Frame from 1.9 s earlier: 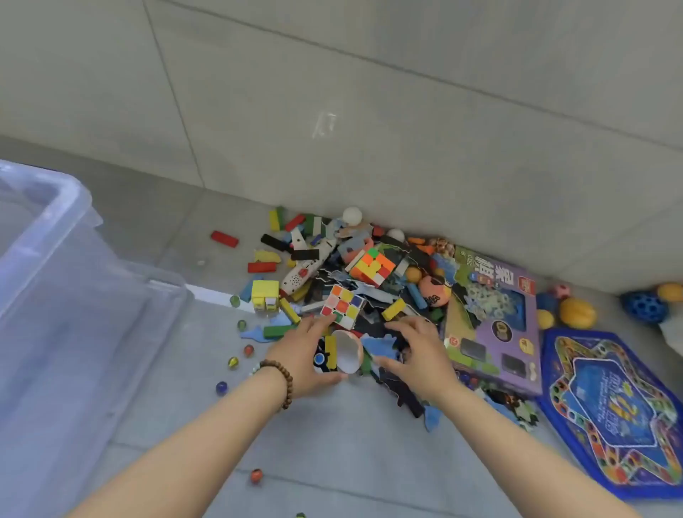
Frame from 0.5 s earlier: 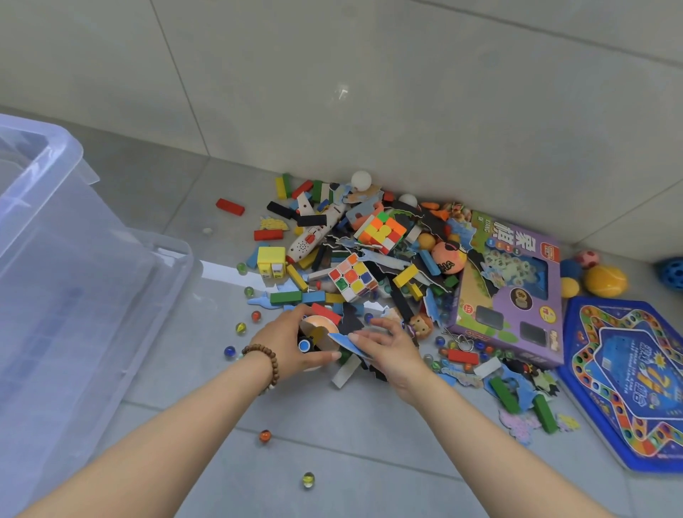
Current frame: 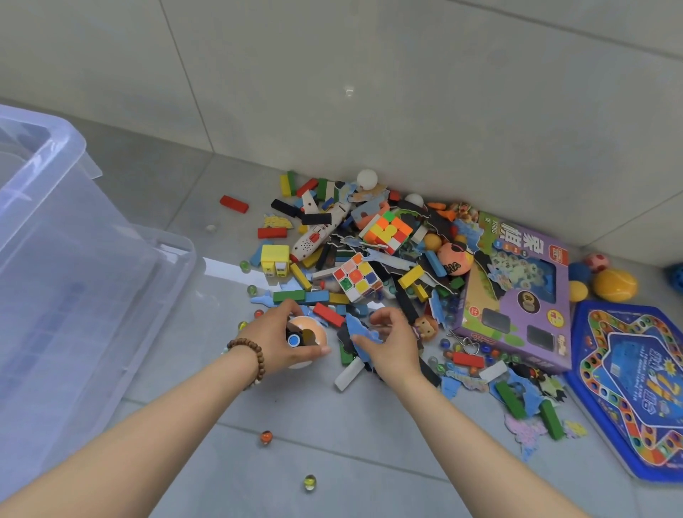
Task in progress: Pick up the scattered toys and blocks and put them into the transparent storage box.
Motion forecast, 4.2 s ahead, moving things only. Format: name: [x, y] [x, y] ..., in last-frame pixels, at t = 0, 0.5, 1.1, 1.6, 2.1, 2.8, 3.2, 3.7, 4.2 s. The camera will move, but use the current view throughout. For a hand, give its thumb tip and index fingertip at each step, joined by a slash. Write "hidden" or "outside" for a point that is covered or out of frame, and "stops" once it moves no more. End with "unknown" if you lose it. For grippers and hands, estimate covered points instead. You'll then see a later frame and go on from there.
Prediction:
peach toy cup with black cutout: [305, 335] [297, 313] outside outside outside stops
blue and black flat cutouts: [362, 333] [381, 315] [44, 231] [32, 373] stops
bunch of black cutouts and blocks: hidden hidden hidden [140, 442] [140, 442] [190, 400] [297, 355] [334, 371] [331, 382]
left hand: [330, 345]/[303, 312] [319, 333]/[292, 292] outside unknown
right hand: [352, 331]/[369, 315] [365, 318]/[373, 313] outside outside [345, 452]/[355, 394] [388, 438]/[385, 414] [379, 385]/[395, 382] [369, 362]/[380, 363] [360, 384]/[376, 374]

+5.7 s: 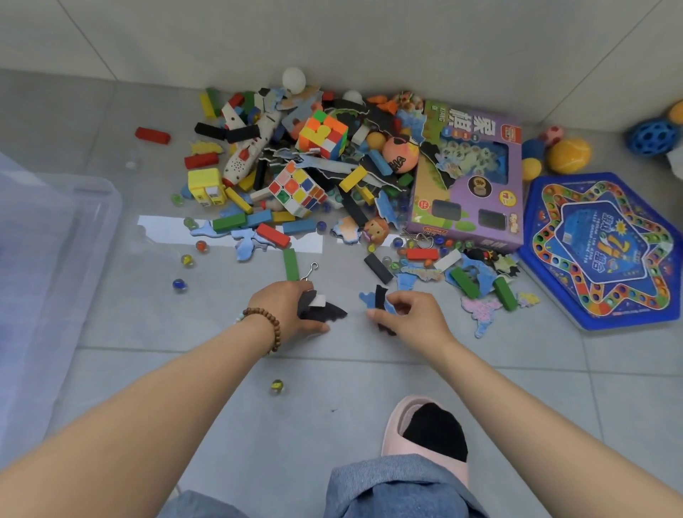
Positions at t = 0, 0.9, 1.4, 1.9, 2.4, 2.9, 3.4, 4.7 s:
bunch of black cutouts and blocks: [318, 308] [276, 258] [283, 262] [25, 112] outside hidden hidden hidden
small blue cutout with black pieces: [378, 301] [339, 256] [328, 264] [160, 107] outside hidden hidden hidden
bright orange and green puzzle cube: [322, 135] [322, 135] [322, 135] [322, 135] [322, 135] [322, 135] [322, 135] outside
left hand: [332, 321]/[312, 301] [293, 260]/[277, 258] [305, 258]/[289, 267] [90, 115]/[61, 147] outside outside [274, 209]/[249, 178] outside
right hand: [366, 308]/[379, 305] [329, 263]/[331, 257] [309, 265]/[310, 266] [103, 113]/[124, 141] outside [51, 158]/[84, 116] [320, 195]/[324, 164] outside

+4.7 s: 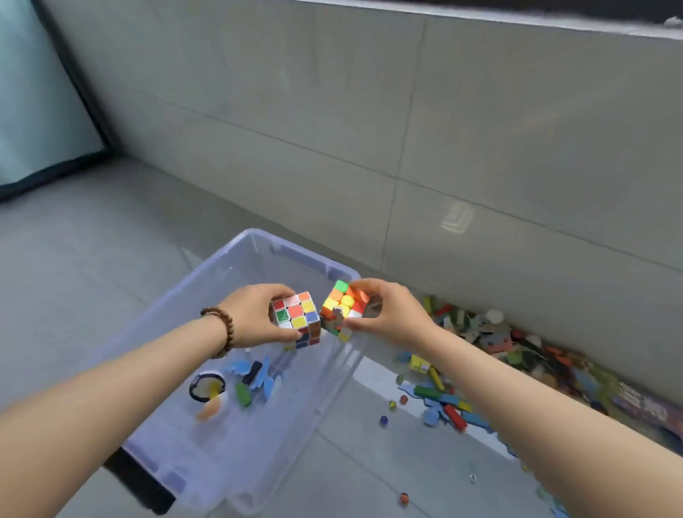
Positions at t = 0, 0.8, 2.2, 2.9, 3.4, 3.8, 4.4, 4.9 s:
white-edged puzzle cube: [297, 318] [219, 415] stops
bright orange and green puzzle cube: [345, 307] [314, 334] stops
yellow toy bus: [420, 363] [420, 363] [393, 360] [383, 365] [384, 373] [389, 374] [390, 318] [235, 334]
green and yellow blocks with blue dolphin cutout: [429, 392] [429, 392] [416, 399] [425, 414] [431, 413] [446, 398] [449, 302] [277, 328]
left hand: [302, 333]/[298, 297] [298, 347]/[295, 330] [407, 362]/[399, 350] [401, 365]/[390, 353] [402, 371]/[392, 358] [407, 369]/[398, 357] [412, 309]/[404, 310] [221, 325]/[220, 320]
right hand: [342, 321]/[348, 285] [388, 351]/[384, 310] [414, 391]/[422, 368] [427, 410]/[427, 389] [431, 412]/[435, 393] [437, 395]/[442, 381] [444, 310]/[450, 310] [250, 317]/[265, 302]

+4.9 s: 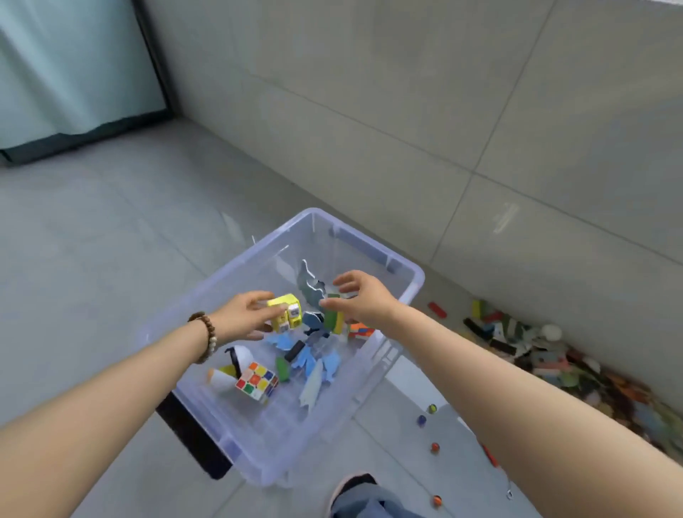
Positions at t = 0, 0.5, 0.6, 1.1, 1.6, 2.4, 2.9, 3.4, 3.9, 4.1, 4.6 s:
yellow toy bus: [285, 312] [271, 335] stops
green and yellow blocks with blue dolphin cutout: [327, 312] [321, 379] stops
handful of colored marbles: [426, 415] [426, 415] [426, 415] [425, 418] [424, 421] [418, 454] [408, 470] [418, 447] [427, 424] [415, 402] [415, 380]
yellow marble: outside outside outside outside outside outside outside outside [426, 423] hidden hidden
green glass marble: [440, 381] [440, 381] [440, 381] [440, 381] [440, 381] [440, 381] [440, 381] [440, 381] [440, 381] [441, 380] [427, 361]
left hand: [288, 306]/[283, 299] [409, 300]/[401, 286] [453, 316]/[441, 300] [446, 444]/[450, 402] [429, 421]/[426, 416] [419, 430]/[434, 445] [416, 448]/[427, 466] [439, 479]/[438, 496] [431, 402]/[436, 417] [420, 377]/[420, 395] [412, 362]/[424, 372]
right hand: [318, 303]/[331, 288] [484, 344]/[481, 316] [515, 372]/[513, 341] [507, 471]/[507, 441] [480, 465]/[479, 444] [430, 453]/[434, 437] [428, 465]/[440, 460] outside [460, 405]/[466, 397] [434, 379]/[437, 367] [425, 367]/[426, 349]

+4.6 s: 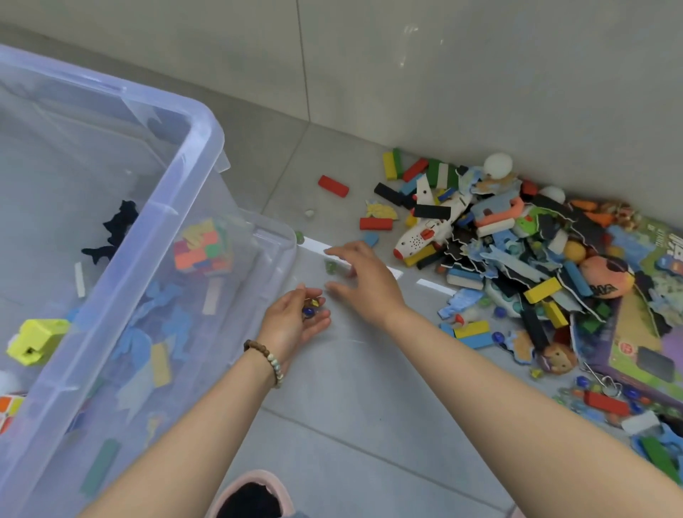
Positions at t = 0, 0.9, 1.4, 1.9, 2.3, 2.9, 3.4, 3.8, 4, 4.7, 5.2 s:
handful of colored marbles: [311, 308] [297, 297] [311, 302] [300, 319] [345, 337] [432, 400] [408, 416] [409, 418] [406, 418] [425, 427] [438, 431]
green glass marble: [299, 237] [300, 237] [315, 257] [345, 306] [352, 326] hidden hidden hidden hidden hidden hidden
small metal double hook: [464, 396] [464, 396] [464, 396] [464, 396] [464, 396] [464, 396] [465, 412] [479, 438] [480, 446] [491, 452] [502, 466]
left hand: [302, 282]/[322, 291] [297, 268]/[302, 289] [309, 279]/[326, 283] [298, 289]/[307, 303] [342, 302]/[366, 315] [439, 357]/[452, 379] [426, 403]/[433, 403] [414, 387]/[434, 402] [410, 388]/[431, 402] [433, 400]/[450, 412] [459, 418]/[465, 418]
right hand: [326, 280]/[324, 252] [300, 243]/[291, 225] [316, 246]/[313, 243] [339, 322]/[331, 300] [350, 328]/[348, 309] [513, 429]/[519, 402] [465, 397]/[459, 389] [474, 406]/[475, 391] [466, 424]/[474, 401] [498, 454]/[493, 450] [517, 467]/[512, 461]

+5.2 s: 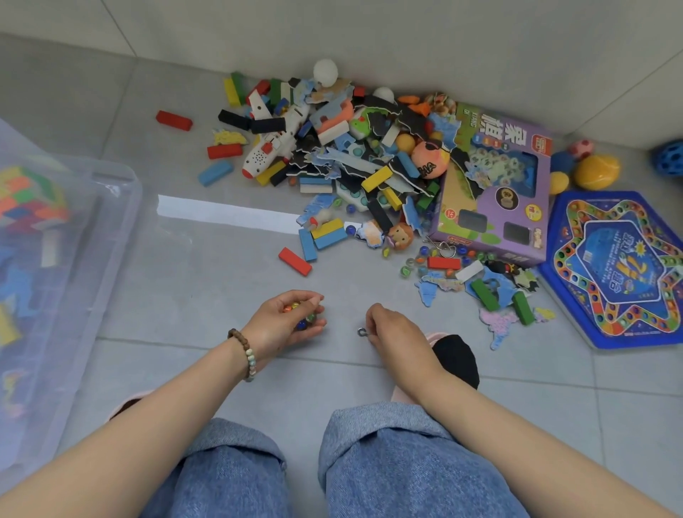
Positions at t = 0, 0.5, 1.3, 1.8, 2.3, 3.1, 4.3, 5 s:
handful of colored marbles: [302, 316] [317, 321] [319, 309] [319, 312] [318, 314] [313, 314] [319, 327] [282, 316]
small metal double hook: [364, 332] [334, 317] [307, 318] [307, 321] [305, 322] [301, 322] [307, 334] [269, 325]
small bunch of glass marbles: [413, 267] [413, 267] [414, 265] [412, 257] [413, 263] [422, 258] [417, 290] hidden
left hand: [317, 301]/[324, 299] [322, 292]/[339, 304] [321, 281]/[339, 292] [320, 284]/[340, 295] [320, 285]/[337, 295] [315, 287]/[332, 297] [322, 302]/[338, 311] [282, 289]/[300, 299]
right hand: [379, 330]/[372, 326] [333, 310]/[355, 295] [402, 269]/[402, 253] [403, 259]/[401, 247] [401, 268]/[403, 252] [406, 258]/[403, 254] [401, 257]/[407, 280] [351, 281]/[351, 292]

